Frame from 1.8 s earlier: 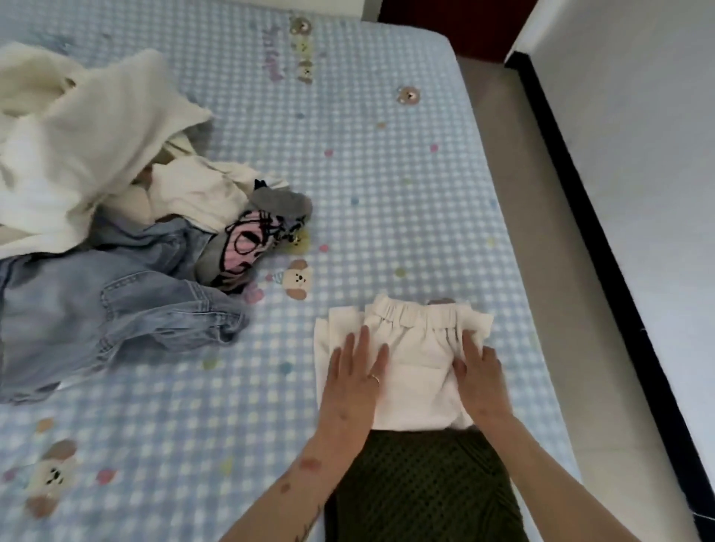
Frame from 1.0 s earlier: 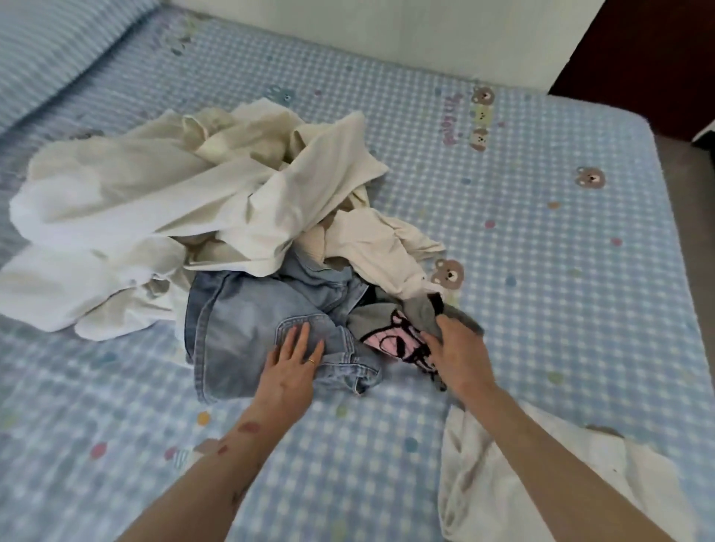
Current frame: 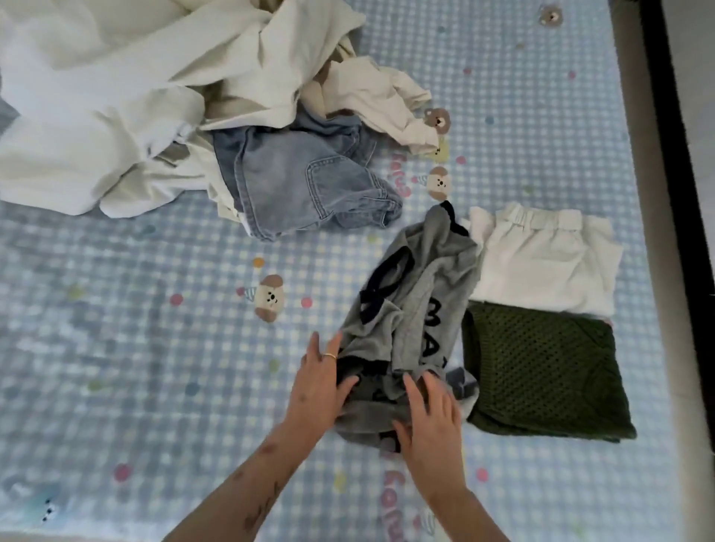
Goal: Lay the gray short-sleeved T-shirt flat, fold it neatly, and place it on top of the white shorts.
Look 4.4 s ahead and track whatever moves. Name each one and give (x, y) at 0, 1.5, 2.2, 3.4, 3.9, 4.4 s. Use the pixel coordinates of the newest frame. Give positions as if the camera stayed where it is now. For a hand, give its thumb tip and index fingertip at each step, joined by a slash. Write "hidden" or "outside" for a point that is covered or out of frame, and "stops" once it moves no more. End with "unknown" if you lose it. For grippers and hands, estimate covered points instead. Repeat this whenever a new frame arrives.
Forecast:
gray T-shirt with cat print: (408, 324) (339, 354) (249, 365) (39, 341) (148, 384) (157, 368)
left hand: (349, 368)/(342, 337) (243, 317)/(241, 318) outside outside outside outside
right hand: (394, 431)/(404, 388) (386, 231)/(384, 230) (481, 217)/(477, 220) (116, 498)/(156, 471) outside/(220, 528) (303, 445)/(316, 439)

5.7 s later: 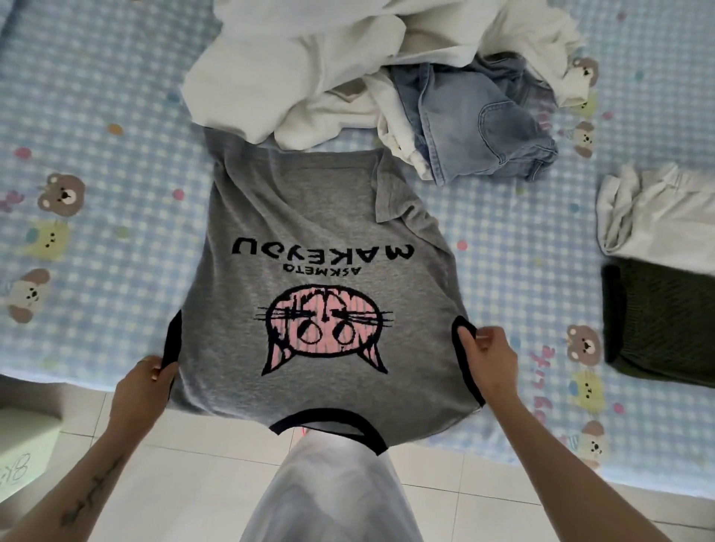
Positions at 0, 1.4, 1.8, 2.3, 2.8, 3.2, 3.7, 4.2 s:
gray T-shirt with cat print: (324, 291) (334, 248) (325, 251) (327, 268) (327, 347) (325, 346) (329, 346) (331, 352)
left hand: (173, 365)/(168, 377) (277, 115)/(234, 76) (249, 147)/(245, 140) (173, 200)/(177, 191) (164, 403)/(177, 380) (188, 392)/(180, 383) (147, 405)/(167, 389) (147, 412)/(159, 404)
right hand: (461, 328)/(474, 337) (418, 130)/(426, 137) (387, 205)/(400, 181) (467, 221)/(454, 196) (474, 395)/(448, 387) (415, 398)/(433, 376) (490, 405)/(484, 392) (508, 444)/(491, 434)

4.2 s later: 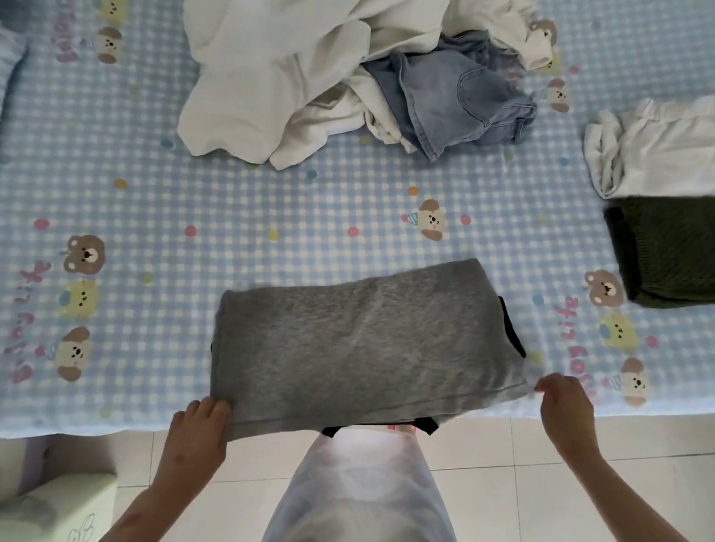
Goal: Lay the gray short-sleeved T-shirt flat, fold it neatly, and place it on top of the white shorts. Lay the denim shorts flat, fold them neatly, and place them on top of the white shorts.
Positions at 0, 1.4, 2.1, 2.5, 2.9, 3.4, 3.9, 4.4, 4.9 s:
gray T-shirt with cat print: (363, 349) (445, 301) (380, 329) (394, 327) (404, 308) (604, 253) (651, 267) (669, 243) (669, 243)
left hand: (206, 439)/(216, 429) (459, 208)/(478, 198) (336, 262)/(321, 243) (356, 247)/(354, 236) (382, 228)/(383, 224) (669, 167)/(679, 158) outside (446, 142)/(433, 131) (416, 130)/(404, 125)
right hand: (554, 397)/(535, 391) (553, 298)/(560, 290) (417, 278)/(427, 267) (454, 236)/(452, 240) (478, 246)/(484, 249) outside outside (581, 121)/(582, 106) (475, 131)/(482, 141)

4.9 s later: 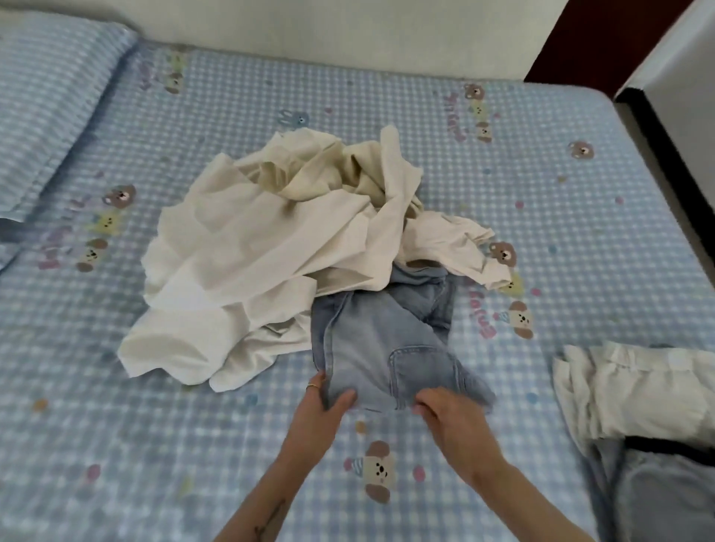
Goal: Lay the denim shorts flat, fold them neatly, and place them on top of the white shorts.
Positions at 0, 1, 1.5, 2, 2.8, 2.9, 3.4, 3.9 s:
blue denim shorts: (391, 346) (388, 491) outside outside (407, 540) (405, 541) outside outside

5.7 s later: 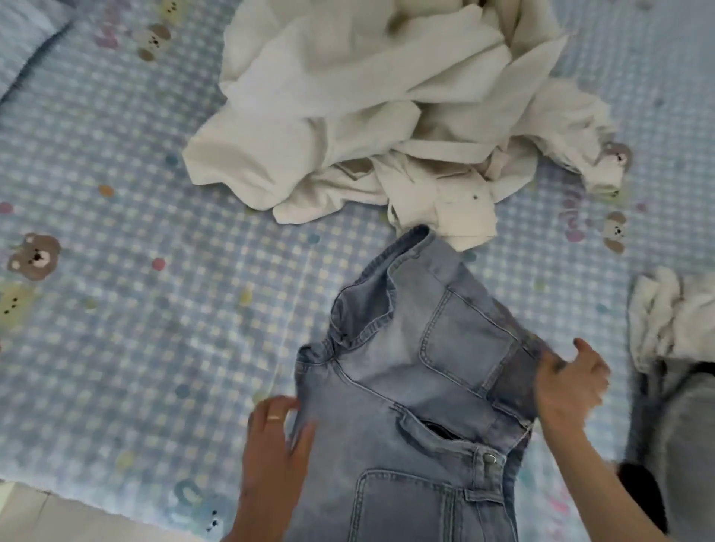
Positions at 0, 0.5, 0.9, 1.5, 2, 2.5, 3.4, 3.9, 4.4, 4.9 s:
blue denim shorts: (413, 408) (419, 406) (427, 406) (417, 403) (425, 418) (421, 417) (519, 404) outside (470, 423) (526, 410)
left hand: (309, 416)/(295, 396) (367, 334)/(352, 309) (350, 299)/(334, 325) (336, 290)/(335, 308) (323, 300)/(319, 310) (371, 332)/(360, 322) (444, 184)/(448, 191) unknown
right hand: (547, 352)/(569, 348) (546, 364)/(539, 381) (537, 431)/(541, 446) (495, 471)/(497, 478) (521, 521)/outside (548, 372)/(568, 377) (686, 390)/(697, 391) outside outside (608, 536)/(609, 533)

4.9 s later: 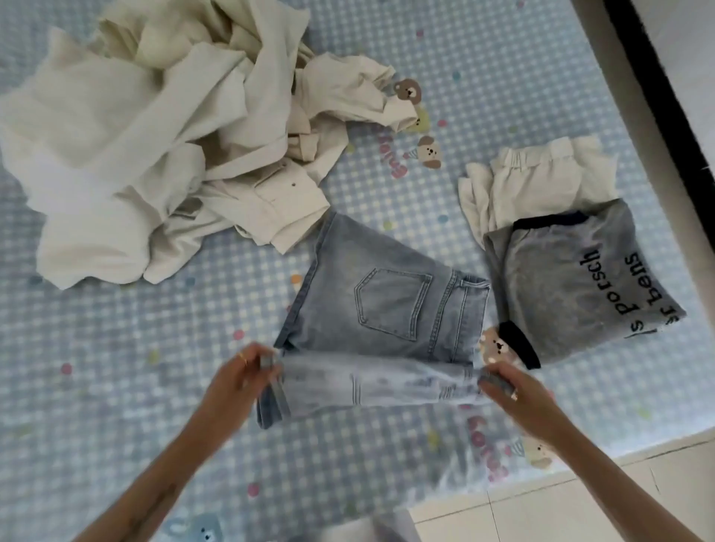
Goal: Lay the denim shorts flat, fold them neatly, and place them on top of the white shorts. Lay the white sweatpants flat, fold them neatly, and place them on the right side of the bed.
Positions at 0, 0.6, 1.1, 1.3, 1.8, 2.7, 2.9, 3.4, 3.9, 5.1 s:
blue denim shorts: (380, 330) (381, 292) (381, 291) (381, 291) (383, 293) (504, 115) (514, 104) (514, 104) (514, 104) hidden
white shorts with elastic waistband: (538, 182) (538, 182) (538, 182) (538, 182) (538, 182) (538, 182) (538, 182) (563, 180) (651, 95) (485, 123)
left hand: (275, 372)/(278, 374) (334, 205)/(328, 212) (335, 301)/(328, 278) (315, 296)/(293, 274) (312, 312)/(305, 309) (442, 142)/(425, 139) (505, 169)/(499, 167) (556, 180)/(558, 161) (574, 144)/(564, 119) (443, 147)/(395, 139)
right hand: (480, 385)/(478, 383) (474, 279)/(478, 282) (430, 300)/(444, 282) (445, 299)/(457, 279) (459, 298)/(469, 308) (567, 78)/(582, 74) (540, 130)/(546, 129) (582, 163)/(577, 152) outside (572, 83)/(566, 112)

